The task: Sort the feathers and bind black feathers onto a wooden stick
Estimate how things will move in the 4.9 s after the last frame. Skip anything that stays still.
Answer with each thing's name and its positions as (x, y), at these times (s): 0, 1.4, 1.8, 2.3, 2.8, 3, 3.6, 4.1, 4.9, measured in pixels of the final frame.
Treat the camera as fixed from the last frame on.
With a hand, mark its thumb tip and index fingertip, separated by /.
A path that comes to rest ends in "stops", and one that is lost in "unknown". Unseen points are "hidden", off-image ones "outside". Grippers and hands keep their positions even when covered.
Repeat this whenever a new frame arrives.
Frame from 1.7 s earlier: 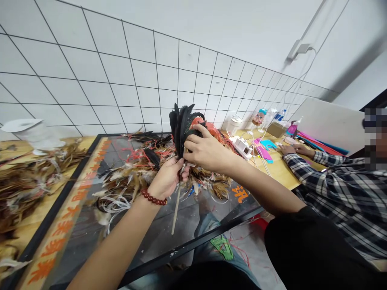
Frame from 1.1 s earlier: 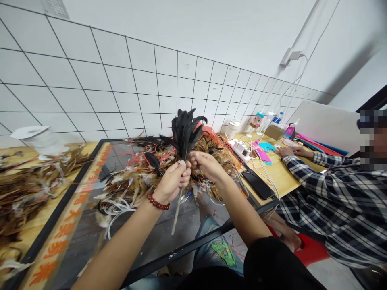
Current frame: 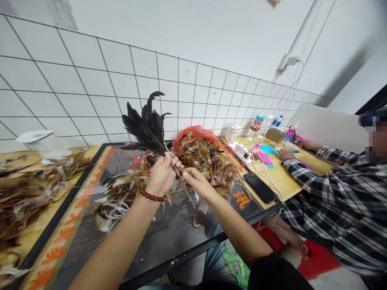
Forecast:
black feather bundle on a wooden stick: (151, 133) (157, 130) (153, 133) (102, 121) (114, 122) (117, 121) (80, 114) (82, 109) (74, 110)
single black feather: (151, 161) (151, 161) (151, 161) (151, 161) (167, 141) (175, 135) (164, 175) stops
small tuft of black feathers: (150, 145) (150, 145) (150, 145) (150, 145) (150, 145) (150, 145) (149, 147) (163, 152) (144, 150)
left hand: (174, 151)/(174, 156) (169, 151)/(173, 155) (165, 152)/(169, 157) (122, 142)/(128, 145) (128, 141)/(131, 144) (131, 141)/(134, 144) (104, 140)/(107, 141) (107, 137)/(110, 140) (97, 138)/(104, 140)
right hand: (182, 172)/(182, 174) (176, 190)/(174, 196) (175, 192)/(171, 194) (161, 161)/(163, 160) (167, 145)/(168, 149) (176, 134)/(178, 141) (163, 151)/(160, 146) (177, 154)/(174, 151) (148, 151)/(151, 147)

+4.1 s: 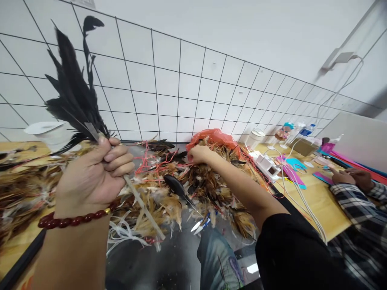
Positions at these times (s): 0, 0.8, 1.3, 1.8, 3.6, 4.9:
black feather bundle on a wooden stick: (79, 98) (66, 99) (85, 104) (87, 102) hidden (202, 131)
small tuft of black feathers: (177, 156) (155, 151) (168, 151) (163, 154) (215, 140) (236, 132)
left hand: (111, 139)/(113, 144) (98, 140)/(105, 144) (111, 140)/(120, 145) (114, 140)/(123, 145) unknown
right hand: (192, 159)/(188, 156) (160, 152)/(163, 147) (183, 148)/(181, 143) (174, 153)/(169, 152) (208, 163)/(195, 158) (213, 155)/(211, 157)

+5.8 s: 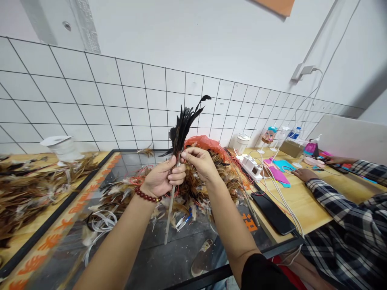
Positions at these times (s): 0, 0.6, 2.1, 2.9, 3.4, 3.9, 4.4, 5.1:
black feather bundle on a wooden stick: (181, 135) (193, 136) (152, 129) (152, 129) (141, 128) (115, 121) (126, 122) (155, 134)
left hand: (180, 157)/(183, 163) (188, 161)/(187, 166) (169, 150)/(167, 156) (164, 149)/(165, 149) (156, 150)/(157, 150) (131, 146)/(133, 144) (140, 148)/(142, 147) (170, 153)/(166, 152)
right hand: (181, 154)/(183, 156) (183, 152)/(181, 157) (174, 161)/(181, 161) (165, 172)/(172, 178) (167, 172)/(173, 178) (164, 168)/(161, 169) (171, 149)/(170, 148) (164, 156)/(167, 148)

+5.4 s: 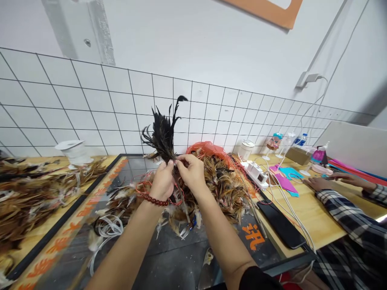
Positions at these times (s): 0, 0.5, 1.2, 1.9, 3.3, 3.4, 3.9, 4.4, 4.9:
black feather bundle on a wooden stick: (164, 139) (167, 139) (166, 134) (135, 135) (150, 137) (151, 136) (163, 138) (200, 148) (207, 149)
left hand: (176, 159)/(175, 159) (179, 160)/(177, 158) (179, 154)/(178, 159) (158, 148)/(158, 155) (157, 153)/(164, 151) (159, 152)/(163, 152) (176, 158)/(172, 161) (199, 177)/(197, 178) (197, 173)/(197, 177)
right hand: (177, 161)/(176, 160) (178, 161)/(177, 158) (175, 158)/(178, 165) (167, 179)/(170, 185) (173, 180)/(175, 181) (172, 181)/(175, 181) (177, 170)/(181, 175) (189, 169)/(193, 169) (187, 165)/(190, 164)

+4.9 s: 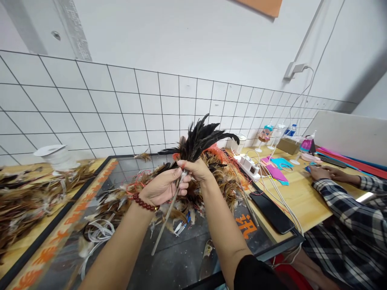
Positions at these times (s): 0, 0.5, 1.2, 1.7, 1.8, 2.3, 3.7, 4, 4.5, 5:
black feather bundle on a wooden stick: (195, 145) (190, 141) (191, 139) (179, 134) (183, 136) (191, 147) (167, 155) (157, 162) (129, 171) (123, 168)
left hand: (185, 170)/(186, 174) (187, 170)/(184, 168) (191, 170)/(186, 174) (175, 166)/(176, 169) (168, 165)/(171, 166) (174, 171)/(175, 174) (171, 187)/(172, 187) (170, 187)/(167, 186) (151, 185)/(151, 185) (142, 184)/(137, 188)
right hand: (176, 163)/(180, 162) (171, 158)/(172, 148) (176, 155)/(175, 149) (197, 140)/(192, 145) (197, 142)/(197, 145) (193, 148)/(192, 153) (153, 177)/(161, 180) (150, 179)/(158, 179) (148, 209)/(155, 202) (152, 207)/(154, 204)

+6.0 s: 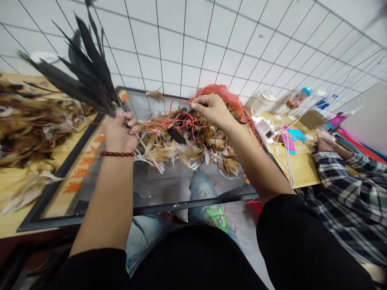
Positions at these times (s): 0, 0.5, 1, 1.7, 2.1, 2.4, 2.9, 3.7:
black feather bundle on a wooden stick: (91, 81) (105, 89) (89, 78) (129, 88) (159, 114) (138, 112) (147, 110) hidden
red string: (184, 111) (196, 227) (189, 221) (205, 196) (208, 195) (207, 195) (173, 187) (205, 155)
left hand: (124, 113)/(121, 114) (131, 110)/(128, 115) (119, 107)/(121, 106) (147, 116)/(143, 117) (169, 137)/(164, 138) (160, 133)/(155, 134) (159, 131)/(159, 131) unknown
right hand: (190, 104)/(191, 107) (211, 228)/(207, 229) (201, 216)/(198, 218) (226, 189)/(223, 186) (228, 190)/(224, 188) (222, 189)/(220, 188) (173, 169)/(176, 176) (212, 132)/(211, 135)

